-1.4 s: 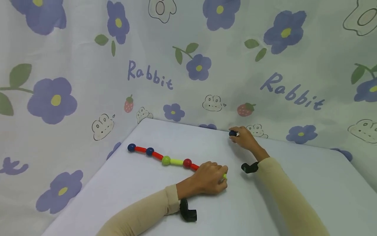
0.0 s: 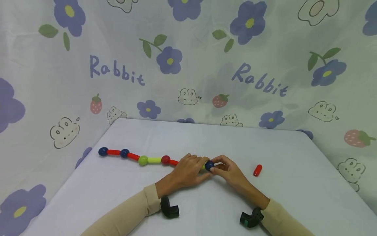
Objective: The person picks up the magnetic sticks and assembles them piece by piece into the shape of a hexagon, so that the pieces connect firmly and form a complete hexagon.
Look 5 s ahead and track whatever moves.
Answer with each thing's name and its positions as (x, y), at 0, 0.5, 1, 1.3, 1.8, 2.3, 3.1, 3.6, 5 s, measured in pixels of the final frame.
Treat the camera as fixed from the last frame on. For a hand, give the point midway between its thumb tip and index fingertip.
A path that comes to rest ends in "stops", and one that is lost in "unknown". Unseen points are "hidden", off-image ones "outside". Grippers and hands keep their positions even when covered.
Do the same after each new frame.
chain of magnetic sticks and balls: (157, 161) (154, 160) (155, 160) (155, 159) (158, 160) (162, 159) (173, 159) (182, 151) (192, 149)
dark blue magnetic ball: (210, 165) (205, 166) (204, 165) (204, 166) (205, 165) (206, 167) (217, 163) (218, 165) (216, 168)
red magnetic stick: (257, 170) (257, 170) (256, 166) (232, 162) (217, 164) (218, 166) (228, 164) (223, 176) (213, 178)
left hand: (207, 170) (203, 168) (203, 167) (203, 167) (204, 167) (206, 167) (191, 160) (191, 150) (163, 161)
right hand: (208, 167) (244, 165) (250, 170) (226, 166) (212, 168) (210, 169) (217, 164) (217, 163) (213, 172)

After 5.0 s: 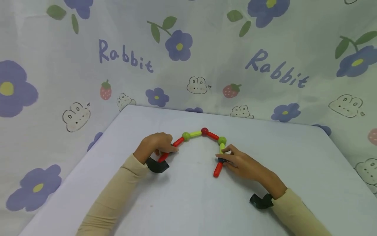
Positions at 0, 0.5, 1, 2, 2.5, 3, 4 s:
chain of magnetic sticks and balls: (199, 139) (204, 140) (210, 144) (211, 148) stops
left hand: (170, 150) (178, 148) (193, 162) (197, 164) (198, 166) (190, 154) (193, 156)
right hand: (218, 164) (218, 164) (219, 165) (220, 165) (220, 166) (228, 157) unknown

